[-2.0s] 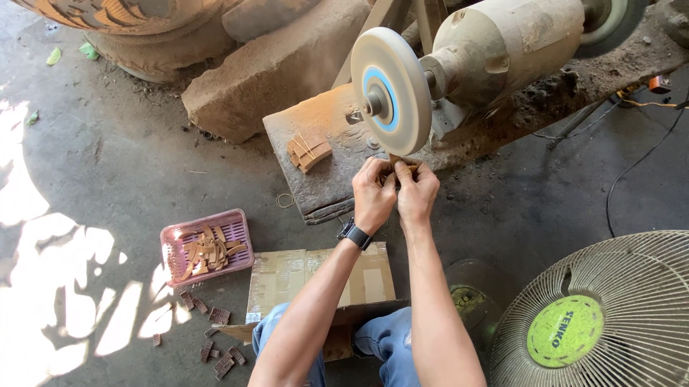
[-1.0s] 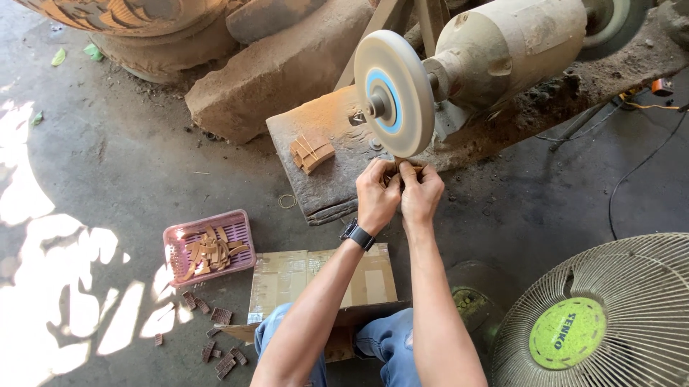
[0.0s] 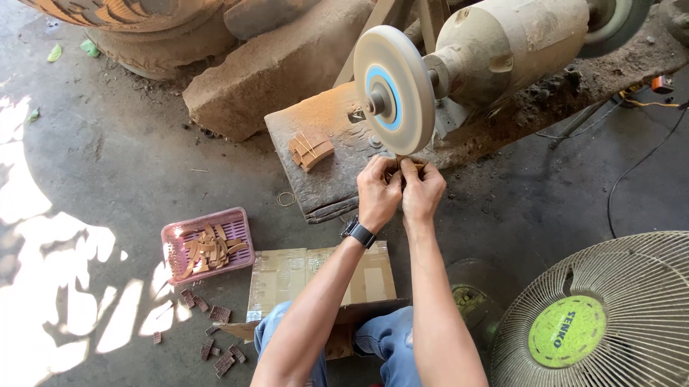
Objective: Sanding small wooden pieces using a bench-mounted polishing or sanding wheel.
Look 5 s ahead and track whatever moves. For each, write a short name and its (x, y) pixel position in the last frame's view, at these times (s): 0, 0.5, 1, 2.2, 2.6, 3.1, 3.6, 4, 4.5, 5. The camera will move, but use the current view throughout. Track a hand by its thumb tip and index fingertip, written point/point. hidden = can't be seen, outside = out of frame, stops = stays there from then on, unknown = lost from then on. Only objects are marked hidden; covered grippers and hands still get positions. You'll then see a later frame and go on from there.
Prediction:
small curved wooden piece: (401, 160) (393, 161) (389, 165) (380, 158) (399, 165) (399, 166) (396, 160) (396, 159) (398, 160) (387, 156)
handful of small wooden strips: (391, 176) hidden hidden hidden (374, 175) (375, 176) hidden hidden hidden hidden
left hand: (399, 171)/(397, 167) (393, 176)/(389, 172) (384, 181)/(380, 178) (372, 165)/(369, 166) (401, 165)/(395, 171) (401, 164)/(392, 171) (391, 169)/(384, 176) (389, 173)/(380, 179) (392, 164)/(392, 160) (384, 160)/(386, 164)
right hand: (407, 159)/(404, 159) (402, 162)/(400, 161) (391, 168)/(388, 168) (390, 158)/(392, 156) (410, 163)/(406, 152) (408, 164)/(405, 152) (402, 170)/(398, 156) (398, 167)/(394, 161) (405, 171)/(410, 160) (403, 156)/(401, 154)

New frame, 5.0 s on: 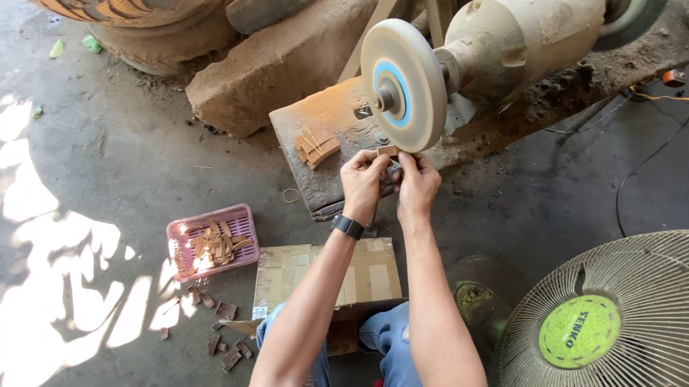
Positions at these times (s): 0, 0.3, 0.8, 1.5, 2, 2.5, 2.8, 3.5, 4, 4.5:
small curved wooden piece: (388, 152) (390, 155) (394, 157) (401, 158) (400, 166) hidden hidden hidden hidden hidden
small curved wooden piece: hidden hidden hidden hidden hidden hidden (390, 175) (405, 159) (398, 159) (397, 158)
handful of small wooden strips: hidden hidden (369, 171) (376, 174) (372, 180) (369, 195) (377, 200) hidden hidden hidden
left hand: (385, 155)/(387, 160) (380, 161)/(371, 154) (394, 162)/(385, 170) (399, 166)/(390, 172) (394, 175)/(384, 176) (359, 159)/(368, 152) (376, 159)/(383, 161) (407, 172)/(401, 168) (396, 171)/(392, 169) (396, 172)/(392, 169)
right hand: (404, 151)/(402, 150) (400, 154)/(396, 153) (404, 163)/(402, 148) (410, 165)/(409, 149) (407, 163)/(405, 160) (376, 180)/(375, 184) (397, 175)/(396, 176) (411, 160)/(408, 157) (402, 159)/(401, 155) (402, 159)/(400, 155)

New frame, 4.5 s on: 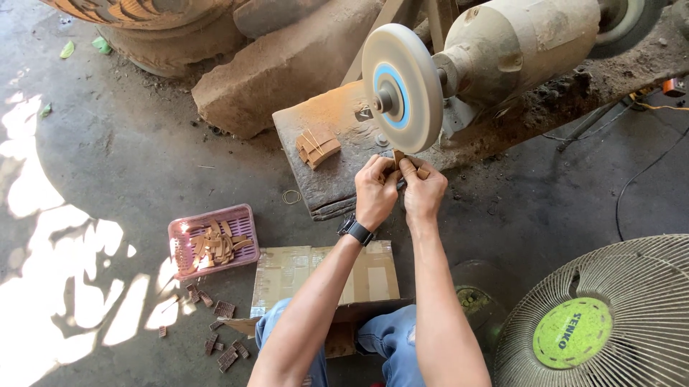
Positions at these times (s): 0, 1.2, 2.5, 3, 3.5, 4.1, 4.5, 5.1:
right hand: (404, 158)/(402, 155) (409, 159)/(409, 156) (412, 156)/(410, 154) (397, 164)/(396, 167) (405, 158)/(404, 155) (412, 153)/(409, 151) (401, 160)/(399, 153) (411, 158)/(408, 149)

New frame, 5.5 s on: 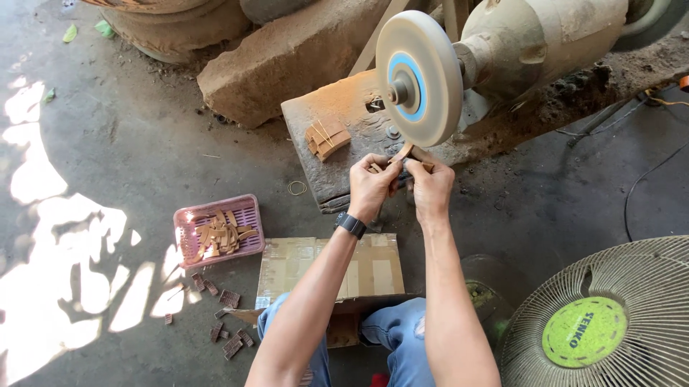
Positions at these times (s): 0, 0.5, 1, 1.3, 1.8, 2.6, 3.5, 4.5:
small curved wooden piece: (403, 152) (412, 152) (402, 158) (415, 154) (400, 155) (414, 155) (412, 163) hidden
handful of small wooden strips: (376, 169) (385, 165) (373, 170) (373, 170) (374, 171) (393, 164) (381, 180) hidden
left hand: (400, 161)/(394, 165) (410, 158)/(401, 165) (396, 162)/(397, 162) (412, 156)/(412, 160) (392, 159)/(386, 152) (415, 156)/(409, 160) (402, 174)/(396, 173) (414, 180)/(404, 165)
right hand: (409, 159)/(407, 147) (419, 155)/(415, 148) (410, 164)/(412, 156) (431, 153)/(432, 149) (411, 156)/(408, 154) (426, 154)/(426, 143) (416, 161)/(417, 156) (427, 168)/(426, 167)

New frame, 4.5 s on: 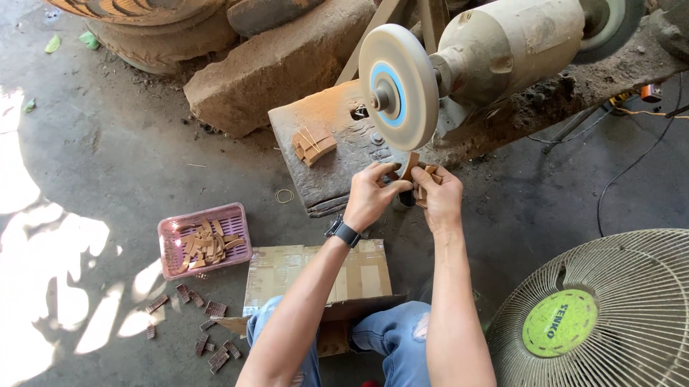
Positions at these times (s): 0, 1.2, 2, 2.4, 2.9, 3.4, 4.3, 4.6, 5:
small curved wooden piece: (408, 166) (403, 161) (403, 160) (403, 161) (405, 161) (410, 163) (393, 178) (396, 171) (391, 161)
left hand: (405, 179)/(395, 165) (400, 173)/(400, 168) (401, 172)/(401, 167) (401, 173)/(401, 169) (404, 173)/(403, 170) (408, 174)/(407, 171) (386, 183)/(382, 180) (393, 179)/(373, 156) (388, 168)/(386, 170)
right hand: (416, 168)/(416, 167) (406, 163)/(407, 158) (406, 161)/(406, 157) (407, 163)/(407, 157) (410, 161)/(410, 158) (415, 162)/(415, 161) (395, 173)/(394, 175) (404, 166)/(403, 165) (404, 161)/(405, 159)

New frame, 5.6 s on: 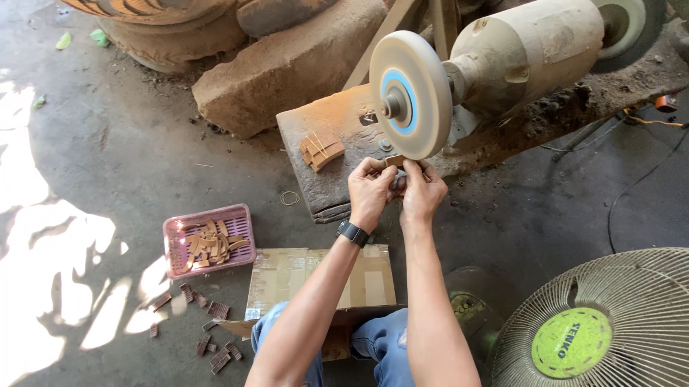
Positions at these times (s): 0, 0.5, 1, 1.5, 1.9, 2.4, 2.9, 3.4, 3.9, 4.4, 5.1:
small curved wooden piece: (395, 161) (405, 162) (404, 165) (397, 165) (405, 165) (412, 162) (399, 175) (414, 161) (390, 163) (401, 160) (403, 162)
left hand: (395, 166)/(388, 170) (407, 165)/(402, 169) (402, 172)/(395, 177) (394, 174)/(389, 178) (406, 169)/(400, 174) (414, 166)/(407, 170) (396, 178)/(394, 166) (409, 161)/(404, 166) (381, 168)/(375, 163) (400, 165)/(390, 170) (400, 171)/(392, 174)
right hand: (410, 160)/(408, 157) (417, 164)/(414, 152) (413, 169)/(411, 159) (406, 172)/(403, 159) (416, 172)/(413, 159) (425, 167)/(422, 152) (402, 180)/(401, 173) (428, 161)/(427, 157) (400, 165)/(398, 161) (409, 167)/(409, 151) (409, 169)/(408, 157)

